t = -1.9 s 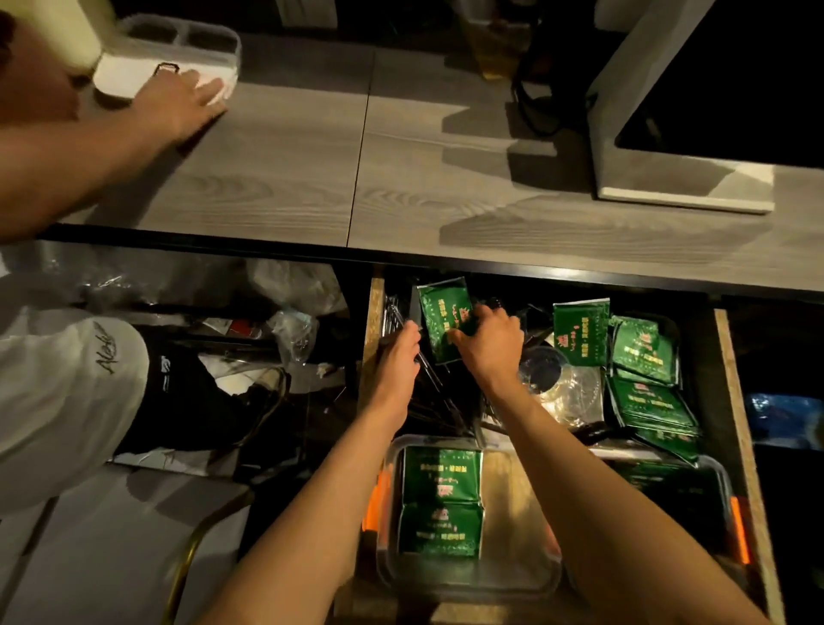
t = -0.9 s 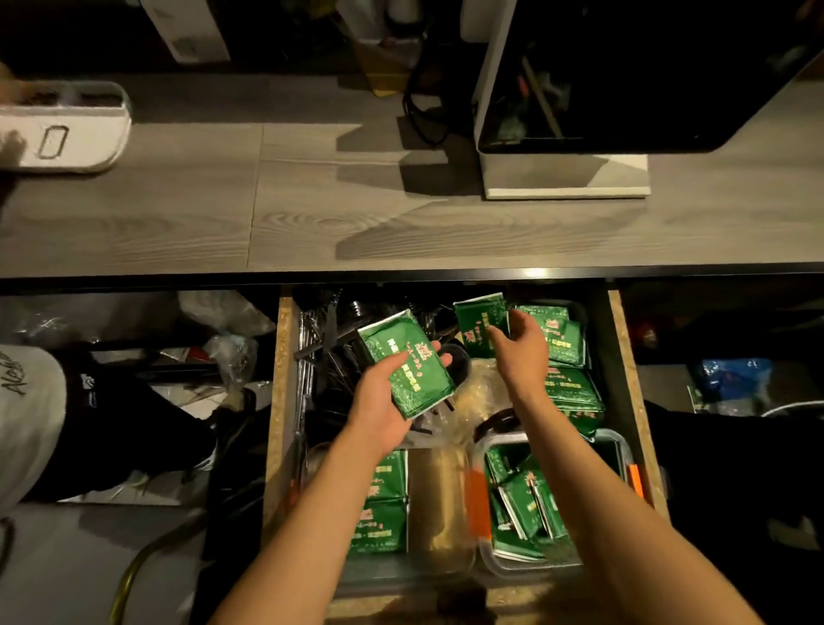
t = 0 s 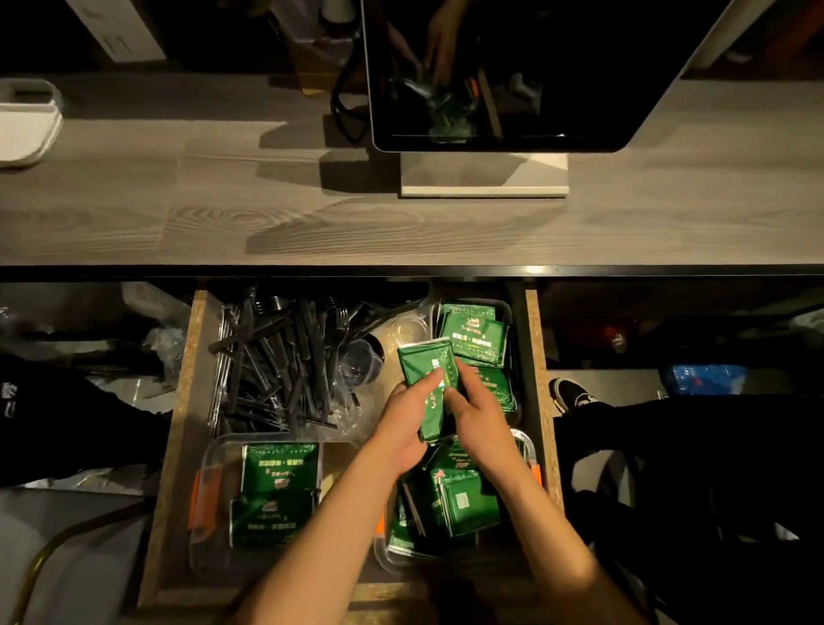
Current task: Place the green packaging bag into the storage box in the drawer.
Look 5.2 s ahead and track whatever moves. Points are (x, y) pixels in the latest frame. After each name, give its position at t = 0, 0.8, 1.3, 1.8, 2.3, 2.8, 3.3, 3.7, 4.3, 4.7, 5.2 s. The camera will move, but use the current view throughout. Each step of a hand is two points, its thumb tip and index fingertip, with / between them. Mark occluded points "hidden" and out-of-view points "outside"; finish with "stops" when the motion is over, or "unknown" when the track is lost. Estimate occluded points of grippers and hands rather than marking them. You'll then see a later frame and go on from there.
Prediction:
stack of green packets: (430, 383) (420, 382) (428, 374) (423, 375) (413, 386) (409, 385) (400, 412) (382, 412) (353, 420) (308, 449) (342, 476)
left hand: (452, 359)/(441, 370) (430, 362)/(422, 366) (429, 345)/(455, 355) (421, 347)/(406, 352) (409, 363)/(378, 362) (408, 369)/(373, 366) (421, 394)/(369, 386) (385, 398)/(340, 389) (361, 391)/(360, 379) (280, 406)/(280, 372) (327, 515)/(312, 374)
right hand: (448, 387)/(452, 355) (469, 365)/(481, 354) (471, 353)/(475, 330) (470, 359)/(473, 344) (474, 366)/(476, 358) (513, 343)/(508, 327) (442, 365)/(446, 357) (467, 369)/(454, 369) (360, 433)/(364, 369) (318, 474)/(334, 378) (383, 444)/(356, 412)

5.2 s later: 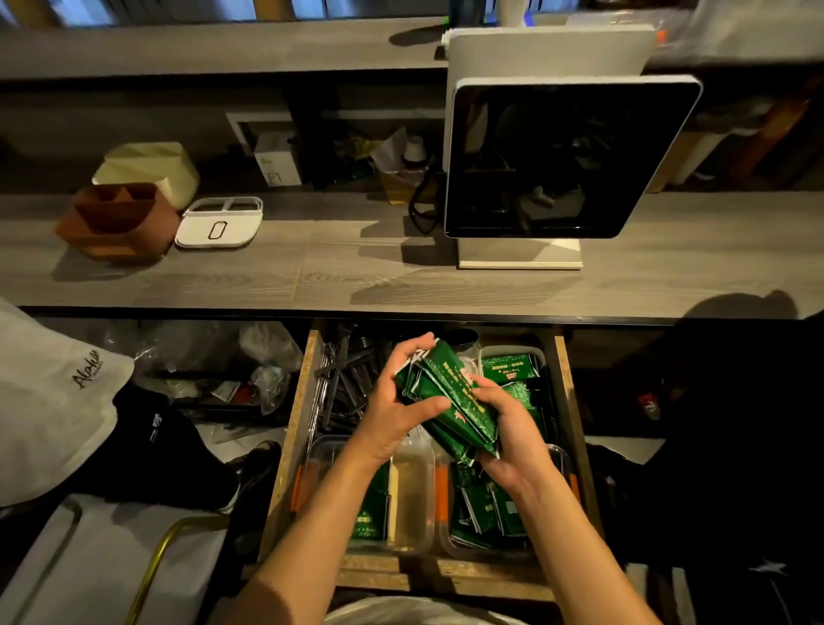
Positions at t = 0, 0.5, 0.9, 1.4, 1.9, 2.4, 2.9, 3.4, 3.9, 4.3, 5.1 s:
stack of green packets: (449, 399) (450, 397) (466, 394) (482, 392) (473, 392) (496, 419) (444, 431) (403, 485) (405, 490) (403, 495) (394, 493)
left hand: (455, 392)/(436, 339) (451, 361)/(446, 339) (499, 386)/(475, 349) (466, 355)/(465, 347) (466, 362)/(457, 368) (504, 425)/(500, 408) (438, 402)/(414, 401) (395, 474)/(369, 466) (398, 487)/(378, 477) (389, 493)/(390, 487) (361, 454)/(371, 456)
right hand: (469, 390)/(452, 374) (476, 392)/(455, 393) (487, 381)/(465, 382) (493, 373)/(509, 351) (483, 372)/(492, 376) (502, 380)/(505, 378) (447, 396)/(456, 388) (405, 482)/(415, 469) (413, 485)/(423, 466) (400, 465)/(391, 474) (405, 453)/(390, 460)

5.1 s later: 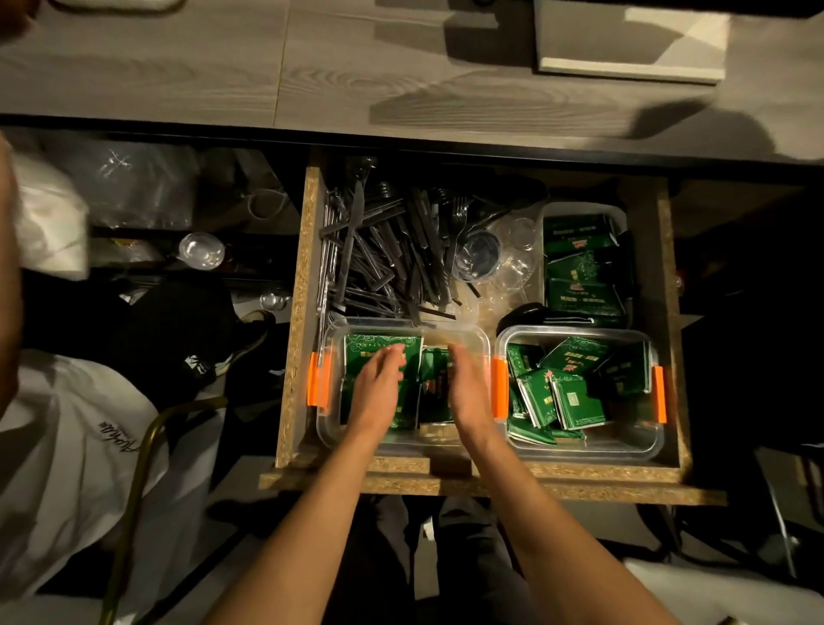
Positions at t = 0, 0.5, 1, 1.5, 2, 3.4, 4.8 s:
stack of green packets: (578, 280) (578, 280) (578, 280) (575, 283) (624, 265) (521, 286) (595, 277)
left hand: (399, 342)/(407, 343) (447, 331)/(466, 336) (579, 275)/(601, 276) (574, 254)/(581, 257) (592, 252)/(592, 244) (549, 254)/(500, 275) (625, 265)/(597, 271)
right hand: (460, 343)/(434, 348) (503, 324)/(465, 325) (640, 269)/(630, 263) (575, 297)/(594, 296) (637, 264)/(642, 257) (577, 279)/(579, 271) (622, 274)/(608, 263)

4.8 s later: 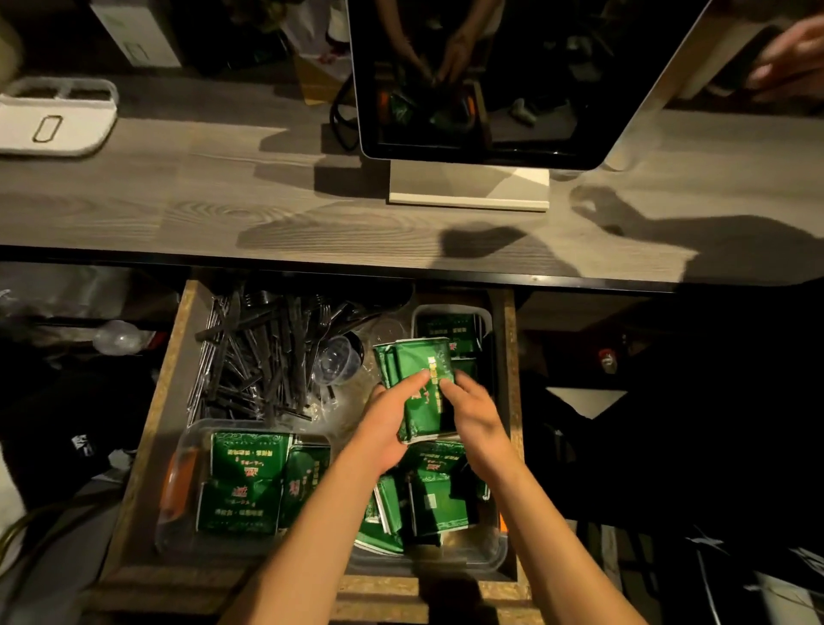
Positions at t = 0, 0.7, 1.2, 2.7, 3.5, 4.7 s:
stack of green packets: (418, 387) (366, 387) (377, 399) (376, 390) (404, 391) (398, 413)
left hand: (436, 378)/(432, 377) (374, 368)/(347, 381) (379, 383)/(357, 383) (379, 363)/(346, 363) (401, 370)/(365, 357) (383, 367)/(394, 383)
right hand: (443, 384)/(436, 372) (416, 402)/(411, 377) (438, 392)/(438, 389) (399, 371)/(402, 371) (480, 356)/(473, 349) (459, 375)/(459, 356)

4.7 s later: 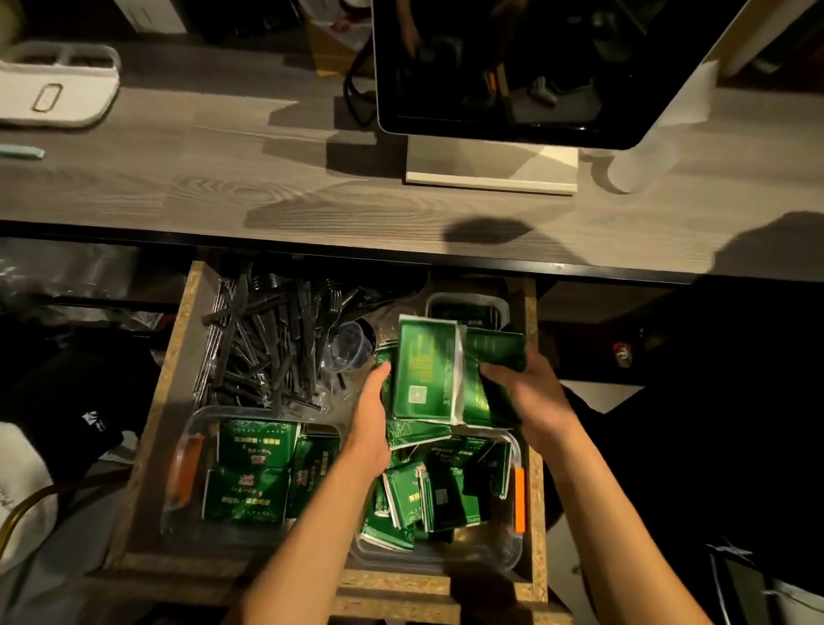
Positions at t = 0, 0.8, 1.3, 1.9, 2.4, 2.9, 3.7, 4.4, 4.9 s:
stack of green packets: (412, 406) (427, 407) (424, 406) (394, 386) (397, 390) (370, 403) (198, 451) (239, 447) (226, 443)
left hand: (397, 358)/(406, 374) (420, 359)/(418, 357) (398, 355)/(399, 368) (394, 360)/(351, 369) (401, 356)/(367, 362) (361, 352)/(334, 358) (178, 409)/(232, 389) (179, 406)/(204, 411) (79, 593)/(173, 288)
right hand: (479, 369)/(479, 348) (432, 381)/(453, 342) (462, 378)/(457, 363) (462, 373)/(469, 352) (468, 371)/(470, 348) (430, 341)/(435, 315) (183, 468)/(191, 394) (260, 408)/(296, 367) (288, 419)/(265, 408)

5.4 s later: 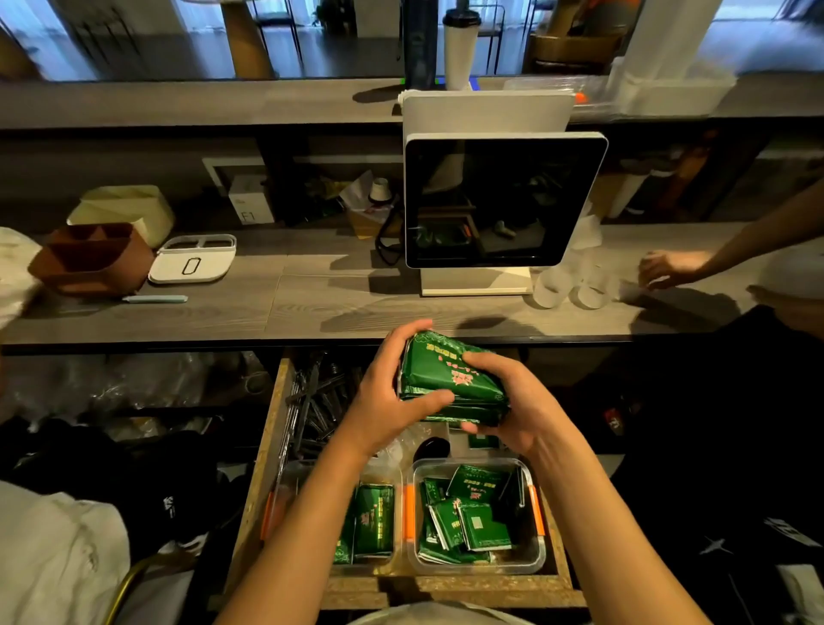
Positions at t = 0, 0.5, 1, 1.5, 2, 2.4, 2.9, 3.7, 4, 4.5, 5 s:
stack of green packets: (451, 379) (440, 382) (391, 385) (366, 406) (353, 488) (359, 491) (370, 505) stops
left hand: (453, 393)/(433, 321) (436, 390)/(429, 348) (388, 391)/(375, 361) (334, 400)/(331, 365) (343, 466)/(349, 465) (354, 490)/(331, 490) (363, 505)/(346, 505) (350, 509)/(363, 514) (360, 482)/(370, 481) (409, 434)/(421, 434) (447, 393)/(452, 398)
right hand: (458, 357)/(444, 367) (455, 347)/(435, 366) (410, 352)/(404, 358) (383, 386)/(384, 380) (357, 463)/(364, 450) (352, 485)/(377, 474) (375, 498)/(385, 496) (360, 459)/(368, 478) (396, 475)/(376, 486) (471, 427)/(447, 428) (474, 406)/(483, 396)

